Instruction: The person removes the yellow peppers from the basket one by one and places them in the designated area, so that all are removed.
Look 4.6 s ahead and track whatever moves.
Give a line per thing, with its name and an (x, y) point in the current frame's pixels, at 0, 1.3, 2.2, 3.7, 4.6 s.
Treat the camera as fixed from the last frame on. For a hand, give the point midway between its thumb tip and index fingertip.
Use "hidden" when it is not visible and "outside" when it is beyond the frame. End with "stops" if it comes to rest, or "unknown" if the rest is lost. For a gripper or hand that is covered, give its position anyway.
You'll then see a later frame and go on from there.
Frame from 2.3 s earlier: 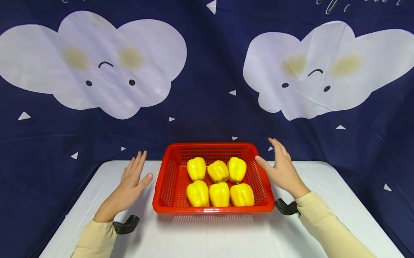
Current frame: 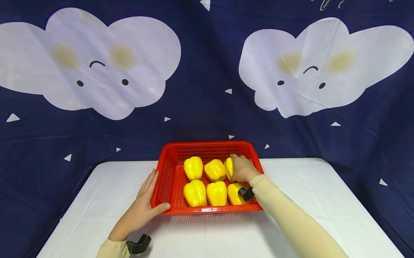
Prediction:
yellow bell pepper: (232, 168) (233, 162) (243, 155) (266, 156) (270, 158)
right hand: (232, 167) (234, 159) (246, 155) (272, 155) (276, 157)

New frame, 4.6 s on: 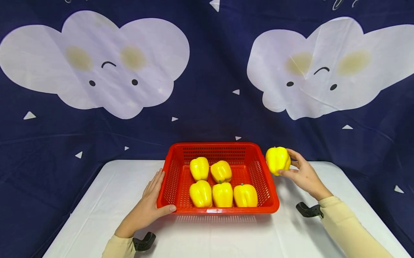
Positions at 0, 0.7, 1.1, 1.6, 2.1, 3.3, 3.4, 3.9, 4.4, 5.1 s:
yellow bell pepper: (278, 161) (279, 162) (278, 164) (276, 166) (275, 168) stops
right hand: (284, 159) (284, 161) (282, 163) (279, 166) (277, 168) (280, 168) (280, 167) (283, 154) (272, 148) (248, 149)

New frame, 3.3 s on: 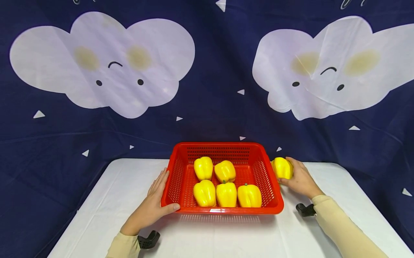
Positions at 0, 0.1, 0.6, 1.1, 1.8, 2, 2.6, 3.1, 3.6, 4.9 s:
right hand: (284, 168) (285, 168) (287, 155) (277, 148) (253, 149) (246, 151) (232, 155) (227, 162) (227, 168) (227, 171)

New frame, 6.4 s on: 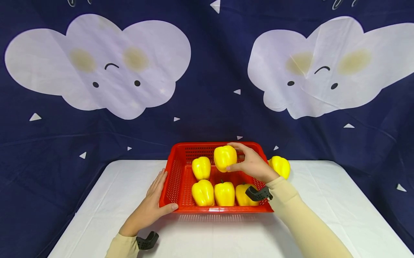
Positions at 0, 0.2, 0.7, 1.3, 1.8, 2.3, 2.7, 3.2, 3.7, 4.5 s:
yellow bell pepper: (225, 158) (228, 158) (237, 157) (252, 158) (261, 158) (270, 160) (277, 161) (283, 163) (290, 164) (299, 164)
right hand: (227, 156) (230, 156) (239, 155) (255, 156) (264, 156) (275, 158) (282, 159) (288, 162) (295, 162) (305, 162)

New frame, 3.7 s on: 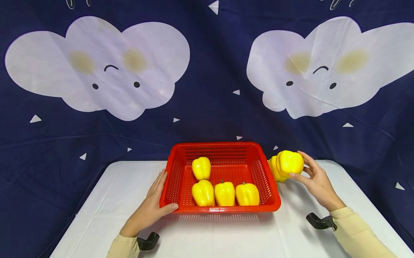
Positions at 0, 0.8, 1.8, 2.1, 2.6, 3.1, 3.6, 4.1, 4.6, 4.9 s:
yellow bell pepper: (290, 163) (298, 163) (304, 166) (304, 168) (305, 172) (304, 172) (302, 172) stops
right hand: (295, 162) (304, 161) (309, 164) (309, 166) (310, 169) (308, 171) (306, 170) (304, 169) (305, 169) (308, 166)

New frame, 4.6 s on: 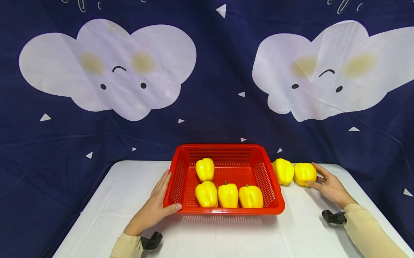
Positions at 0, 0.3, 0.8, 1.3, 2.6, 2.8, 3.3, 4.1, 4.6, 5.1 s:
right hand: (310, 173) (313, 170) (312, 160) (293, 153) (246, 149) (239, 149) (225, 152) (208, 159) (205, 165) (204, 168)

